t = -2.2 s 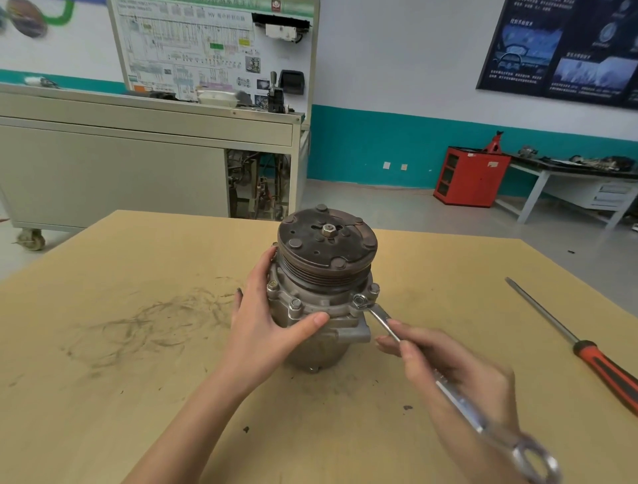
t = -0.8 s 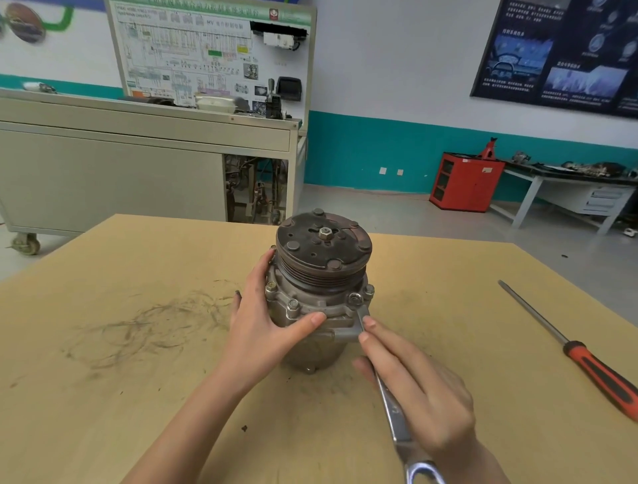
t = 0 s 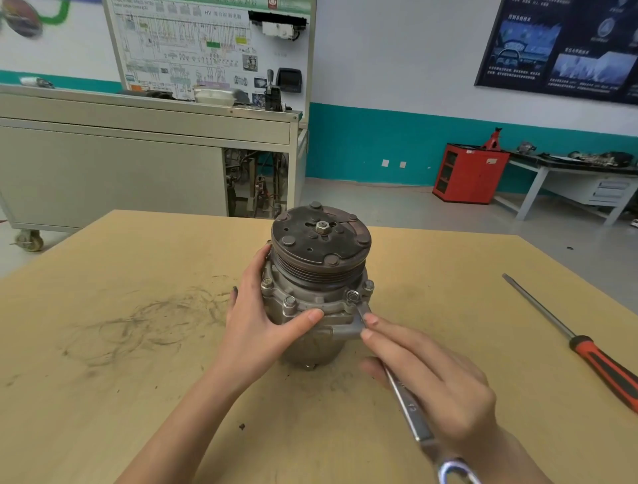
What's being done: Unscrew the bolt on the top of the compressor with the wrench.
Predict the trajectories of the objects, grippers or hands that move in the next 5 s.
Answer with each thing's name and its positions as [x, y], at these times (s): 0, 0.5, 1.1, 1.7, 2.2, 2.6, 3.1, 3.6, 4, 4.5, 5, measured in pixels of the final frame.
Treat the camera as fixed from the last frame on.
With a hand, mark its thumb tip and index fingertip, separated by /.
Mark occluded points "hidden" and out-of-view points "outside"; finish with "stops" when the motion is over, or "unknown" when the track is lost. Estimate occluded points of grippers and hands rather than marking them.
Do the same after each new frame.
silver double-ended ring wrench: [401, 391] [400, 257] [418, 364] [434, 284] [448, 249] [369, 390] [335, 387] [399, 252] [420, 340] [451, 302] [466, 266]
right hand: [368, 345]/[369, 325] [400, 252]/[392, 246] [375, 326]/[374, 317] [423, 281]/[416, 281] [439, 237]/[410, 254] [344, 339]/[355, 323] [327, 335]/[339, 320] [398, 238]/[382, 254] [376, 313]/[376, 300] [427, 290]/[407, 290] [449, 244]/[418, 267]

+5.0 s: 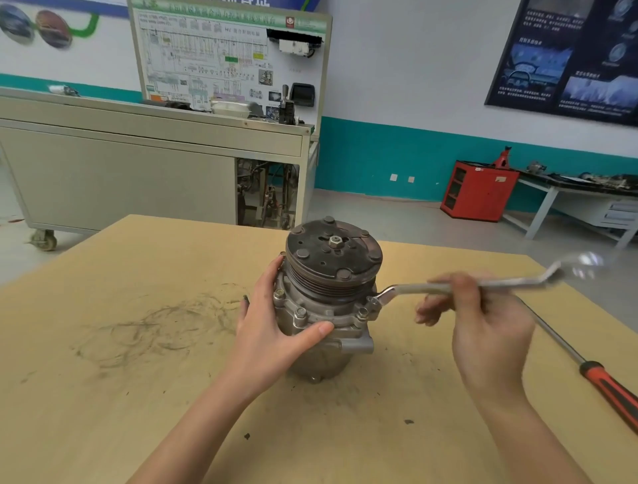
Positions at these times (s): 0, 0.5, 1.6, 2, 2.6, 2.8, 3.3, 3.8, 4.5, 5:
silver double-ended ring wrench: [477, 286] [400, 405] [383, 406] [330, 370] [401, 266] [437, 261] [386, 397] [365, 403] [372, 407] [321, 373]
right hand: [460, 264]/[429, 285] [364, 365]/[367, 342] [352, 370]/[370, 344] [319, 335]/[349, 321] [402, 252]/[392, 266] [441, 239]/[412, 261] [352, 353]/[371, 338] [340, 355]/[360, 331] [349, 356]/[363, 343] [304, 347]/[333, 338]

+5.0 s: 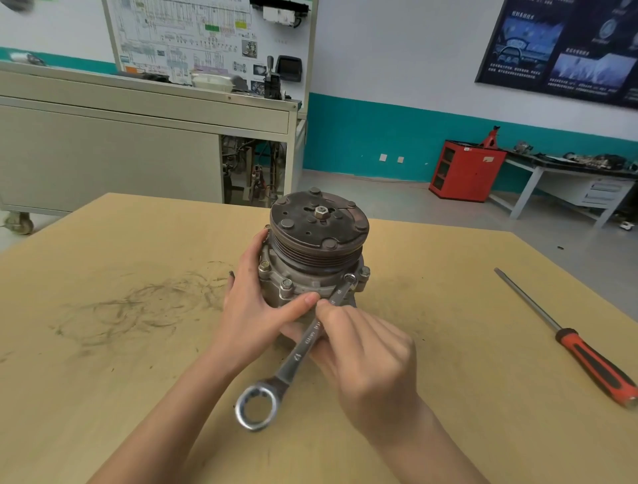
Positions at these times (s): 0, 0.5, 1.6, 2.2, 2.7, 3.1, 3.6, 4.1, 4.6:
silver double-ended ring wrench: [307, 341] [445, 279] [364, 277] [472, 279] [383, 365] [339, 379] [426, 328] [430, 261] [378, 363]
right hand: [290, 316]/[319, 308] [419, 275]/[401, 266] [343, 288]/[350, 291] [477, 230]/[417, 259] [354, 327]/[367, 315] [328, 341]/[344, 326] [401, 319]/[396, 310] [429, 248]/[411, 256] [370, 314]/[363, 299]

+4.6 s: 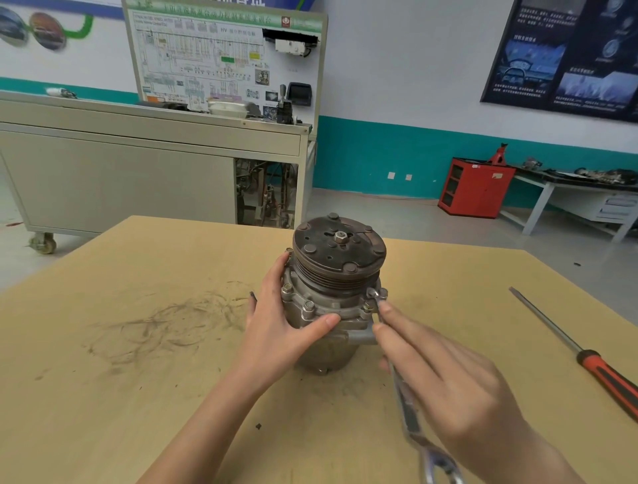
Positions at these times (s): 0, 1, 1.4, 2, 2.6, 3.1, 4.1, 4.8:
silver double-ended ring wrench: [401, 384] [418, 255] [407, 285] [457, 332] [493, 290] [367, 393] [462, 347] [452, 244]
metal compressor with dark pulley: [334, 294] [334, 294] [334, 294] [334, 294] [335, 295] [322, 298] stops
small hex-head bolt: [368, 305] [368, 305] [368, 306] [438, 353] [430, 359] stops
left hand: [342, 313]/[296, 247] [343, 314]/[297, 249] [342, 313]/[296, 248] [344, 315]/[295, 245] [384, 267]/[299, 174] [339, 288]/[271, 188] [349, 299]/[266, 211] [345, 307]/[257, 216]
right hand: [393, 336]/[383, 320] [420, 241]/[418, 250] [368, 303]/[382, 307] [433, 345]/[444, 350] [458, 269]/[440, 262] [343, 343]/[356, 330] [419, 319]/[395, 324] [440, 231]/[418, 254]

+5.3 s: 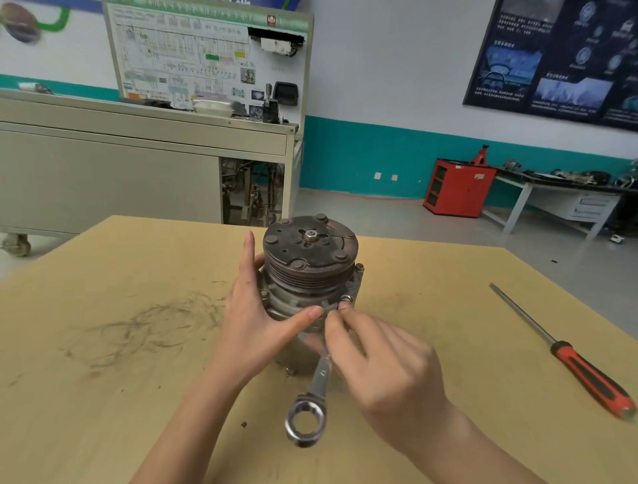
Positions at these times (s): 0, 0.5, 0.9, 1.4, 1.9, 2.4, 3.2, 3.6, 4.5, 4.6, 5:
silver double-ended ring wrench: [324, 364] [377, 405] [393, 265] [419, 234] [304, 346] [440, 313] [400, 298] [297, 371] [428, 232] [428, 271] [305, 386]
right hand: [315, 324]/[336, 313] [343, 336]/[349, 324] [383, 264]/[370, 265] [413, 220]/[391, 243] [306, 314]/[325, 322] [407, 302]/[392, 302] [361, 286]/[364, 281] [297, 337]/[315, 328] [415, 217]/[403, 240] [389, 259]/[388, 263] [301, 340]/[316, 332]

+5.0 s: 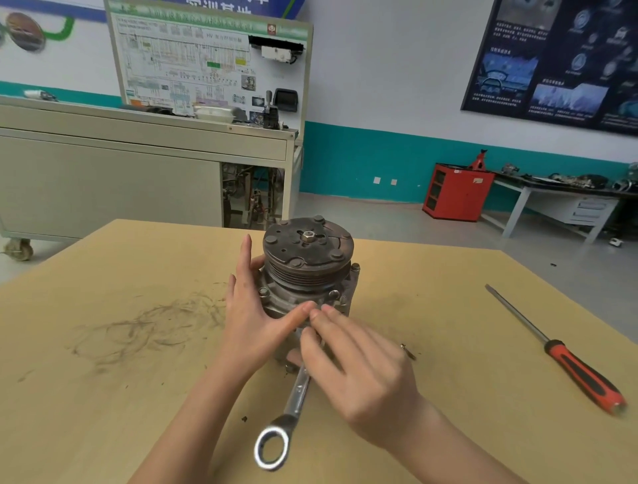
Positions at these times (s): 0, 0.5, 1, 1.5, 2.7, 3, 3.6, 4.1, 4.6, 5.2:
silver double-ended ring wrench: [303, 377] [309, 369] [420, 286] [413, 225] [301, 366] [281, 346] [407, 270] [423, 241] [321, 383] [409, 270]
right hand: [299, 334]/[313, 326] [304, 332]/[319, 329] [405, 280]/[386, 277] [407, 210]/[393, 229] [300, 327]/[318, 343] [292, 327]/[305, 342] [393, 270]/[385, 269] [405, 227]/[389, 242] [304, 336]/[323, 326] [397, 266]/[390, 260]

